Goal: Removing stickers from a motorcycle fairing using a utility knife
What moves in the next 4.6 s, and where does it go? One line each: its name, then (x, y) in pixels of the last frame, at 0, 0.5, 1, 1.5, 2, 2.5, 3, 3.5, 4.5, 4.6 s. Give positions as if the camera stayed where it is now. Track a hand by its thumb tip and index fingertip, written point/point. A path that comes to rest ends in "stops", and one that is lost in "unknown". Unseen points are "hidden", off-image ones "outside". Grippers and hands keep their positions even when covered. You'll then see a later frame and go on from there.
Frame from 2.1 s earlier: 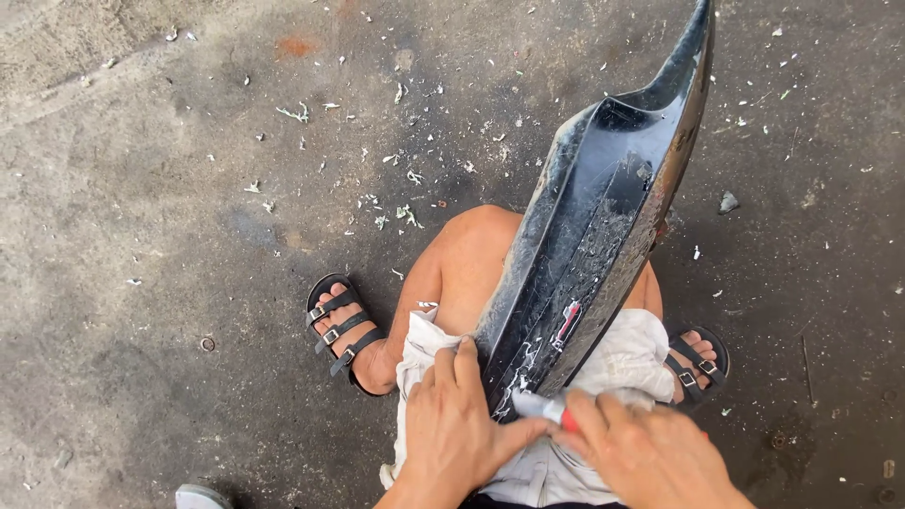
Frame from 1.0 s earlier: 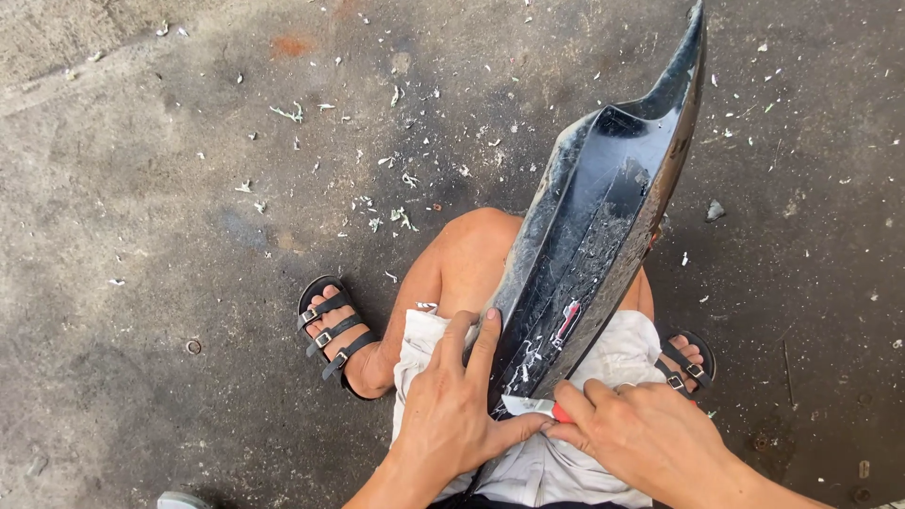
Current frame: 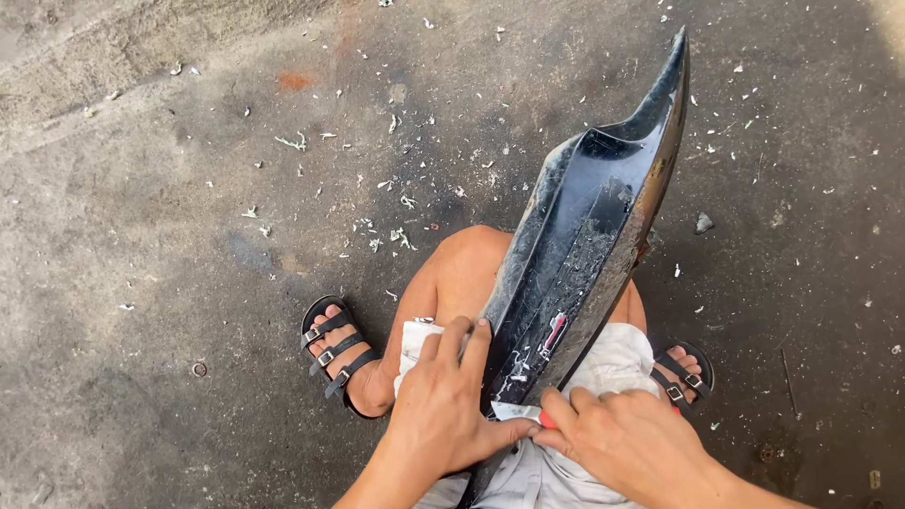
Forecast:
black motorcycle fairing panel: (577, 254) (585, 261) (573, 277) (567, 280) (576, 285) (591, 279) (581, 281) (581, 293) (593, 295) (593, 295)
red utility knife: (553, 420) (563, 396) (540, 433) (549, 417) (560, 405) (565, 427) (564, 431) (569, 432) (609, 416) (584, 442)
left hand: (533, 426)/(484, 324) (541, 403)/(489, 328) (518, 443)/(475, 334) (521, 423)/(473, 333) (533, 410)/(466, 341) (530, 444)/(464, 345) (530, 441)/(458, 346) (535, 438)/(486, 329) (534, 451)/(491, 342) (537, 450)/(494, 341)
right hand: (541, 432)/(572, 408) (552, 409)/(587, 390) (527, 450)/(563, 424) (534, 432)/(575, 412) (543, 416)/(585, 410) (553, 442)/(554, 391) (542, 447)/(538, 427) (545, 440)/(543, 422) (590, 416)/(590, 409) (564, 454)/(565, 435)

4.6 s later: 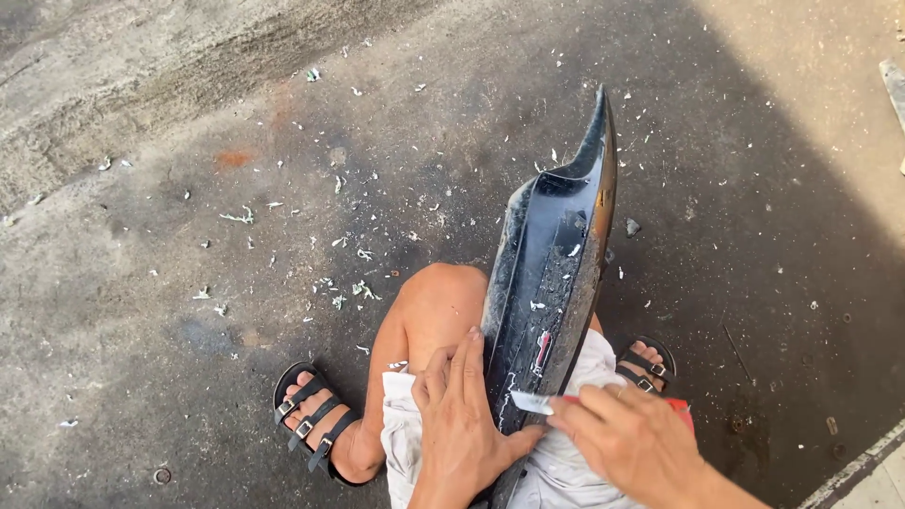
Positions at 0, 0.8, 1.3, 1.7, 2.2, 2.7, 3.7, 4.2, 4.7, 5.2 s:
black motorcycle fairing panel: (549, 279) (545, 275) (551, 276) (551, 278) (547, 287) (533, 291) (529, 275) stops
red utility knife: (577, 406) (569, 408) (569, 411) (569, 436) (602, 371) (535, 470) (541, 461) (540, 477) (541, 469) (541, 456)
left hand: (540, 432)/(478, 339) (538, 428)/(474, 337) (549, 431)/(476, 341) (541, 461)/(476, 367) (510, 495)/(444, 411) outside/(454, 419) (506, 488)/(456, 408) (501, 502)/(458, 410) (507, 489)/(457, 409) (510, 479)/(456, 410)
right hand: (563, 422)/(559, 406) (546, 419)/(546, 404) (546, 424)/(546, 408) (552, 453)/(546, 433) (585, 376)/(581, 356) (528, 496)/(517, 473) (532, 485)/(524, 463) (533, 502)/(525, 482) (533, 496)/(525, 474) (534, 476)/(525, 455)

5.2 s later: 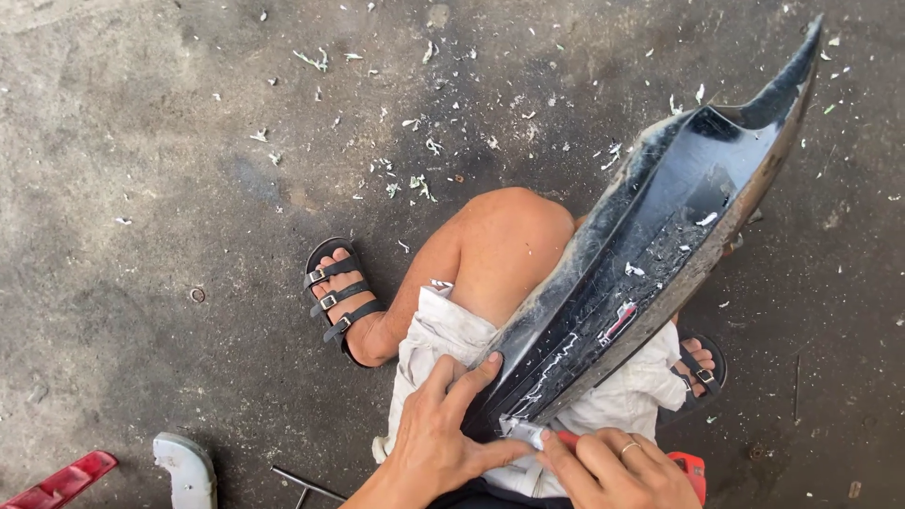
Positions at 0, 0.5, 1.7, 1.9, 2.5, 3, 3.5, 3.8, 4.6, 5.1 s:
black motorcycle fairing panel: (653, 247) (652, 255) (649, 264) (651, 265) (647, 255) (645, 260) (643, 249) (706, 263) outside (669, 7)
red utility knife: (568, 441) (555, 456) (557, 452) (542, 454) (549, 445) (547, 455) (614, 390) (635, 436) outside (664, 169)
left hand: (528, 455)/(498, 362) (512, 473)/(495, 369) (520, 465)/(509, 367) (508, 472)/(510, 365) (514, 460)/(508, 367) (519, 469)/(503, 359) (523, 442)/(463, 333) (532, 449)/(487, 337) (641, 20)/outside (523, 66)/(511, 91)
right hand: (552, 454)/(552, 432) (538, 474)/(537, 451) (541, 469)/(540, 445) (529, 472)/(524, 447) (534, 467)/(534, 437) (527, 474)/(530, 447) (602, 405)/(595, 383) (628, 448)/(615, 429) outside (645, 194)/(644, 154)

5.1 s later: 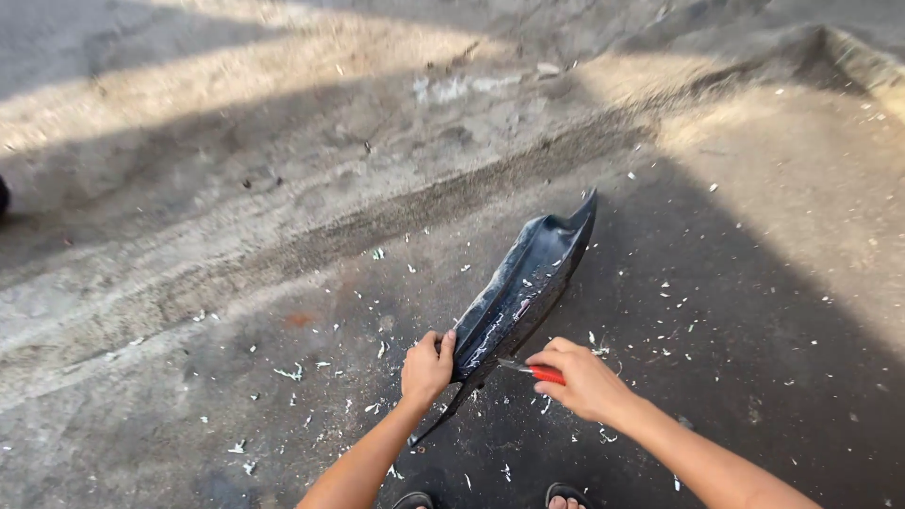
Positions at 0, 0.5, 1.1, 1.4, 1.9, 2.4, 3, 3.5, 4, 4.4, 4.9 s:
black motorcycle fairing panel: (516, 293) (528, 272) (525, 280) (526, 284) (530, 286) (526, 290) (526, 288) (516, 309) (514, 318) stops
red utility knife: (544, 373) (513, 387) (482, 402) (487, 399) (495, 401) (493, 410) (541, 435) (518, 426) (487, 418) stops
left hand: (450, 334)/(448, 348) (460, 348)/(460, 362) (466, 350)/(463, 363) (465, 352)/(462, 365) (468, 359)/(465, 374) (464, 360)/(462, 374) (491, 371)/(473, 341) (468, 421)/(448, 357) (472, 437)/(460, 371) stops
right hand: (540, 391)/(531, 367) (510, 387)/(507, 389) (479, 400)/(475, 399) (484, 398)/(482, 395) (493, 400)/(490, 397) (492, 410)/(492, 418) (543, 419)/(537, 405) (517, 438)/(515, 414) (479, 428)/(477, 420) stops

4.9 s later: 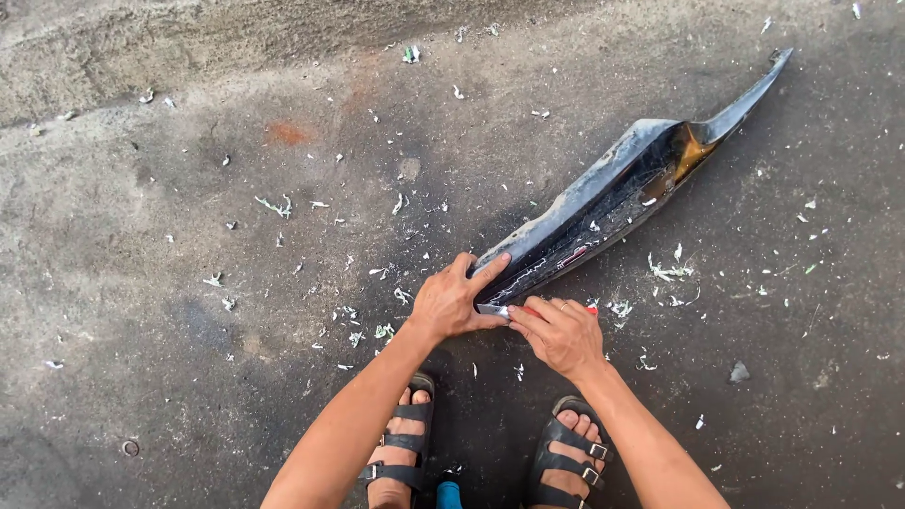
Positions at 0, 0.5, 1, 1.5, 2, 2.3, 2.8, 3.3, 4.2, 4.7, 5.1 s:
left hand: (502, 324)/(505, 253) (508, 321)/(504, 251) (500, 328)/(503, 252) (505, 324)/(503, 251) (506, 330)/(501, 249) (508, 322)/(500, 248) (507, 323)/(500, 247) (508, 319)/(499, 246) (513, 312)/(500, 235) (516, 307)/(498, 232) (523, 304)/(495, 231)
right hand: (512, 319)/(513, 312) (516, 322)/(517, 312) (512, 322)/(510, 315) (515, 320)/(515, 309) (511, 327)/(511, 316) (516, 319)/(516, 309) (515, 319)/(515, 308) (514, 319)/(515, 308) (521, 312)/(522, 303) (524, 308)/(524, 298) (526, 309)/(530, 296)

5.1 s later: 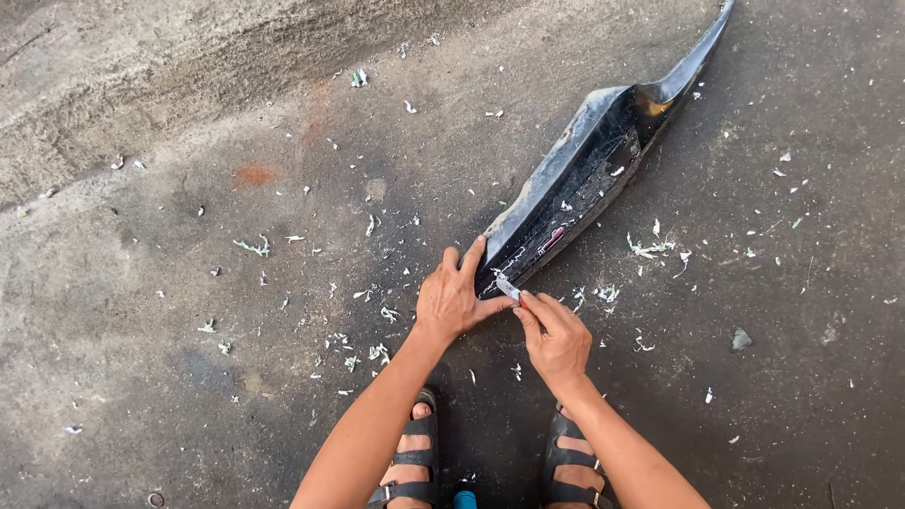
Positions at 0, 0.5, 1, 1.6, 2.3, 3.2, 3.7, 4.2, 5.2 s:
black motorcycle fairing panel: (571, 178) (573, 180) (575, 183) (579, 183) (580, 181) (583, 177) (597, 180) (626, 211) (626, 211)
red utility knife: (527, 301) (529, 301) (532, 300) (530, 307) (535, 303) (535, 306) (620, 257) (547, 318) (612, 331)
left hand: (516, 305)/(478, 237) (504, 319)/(477, 236) (511, 310)/(477, 235) (514, 304)/(474, 236) (519, 311)/(488, 233) (522, 311)/(488, 231) (524, 308)/(494, 228) (513, 296)/(503, 245) (542, 393)/(561, 352)
right hand: (519, 310)/(521, 297) (512, 312)/(512, 304) (520, 309)/(520, 300) (517, 310)/(521, 297) (523, 312)/(520, 302) (524, 312)/(527, 298) (613, 259)/(619, 249) (551, 310)/(545, 321) (630, 306)/(601, 301)

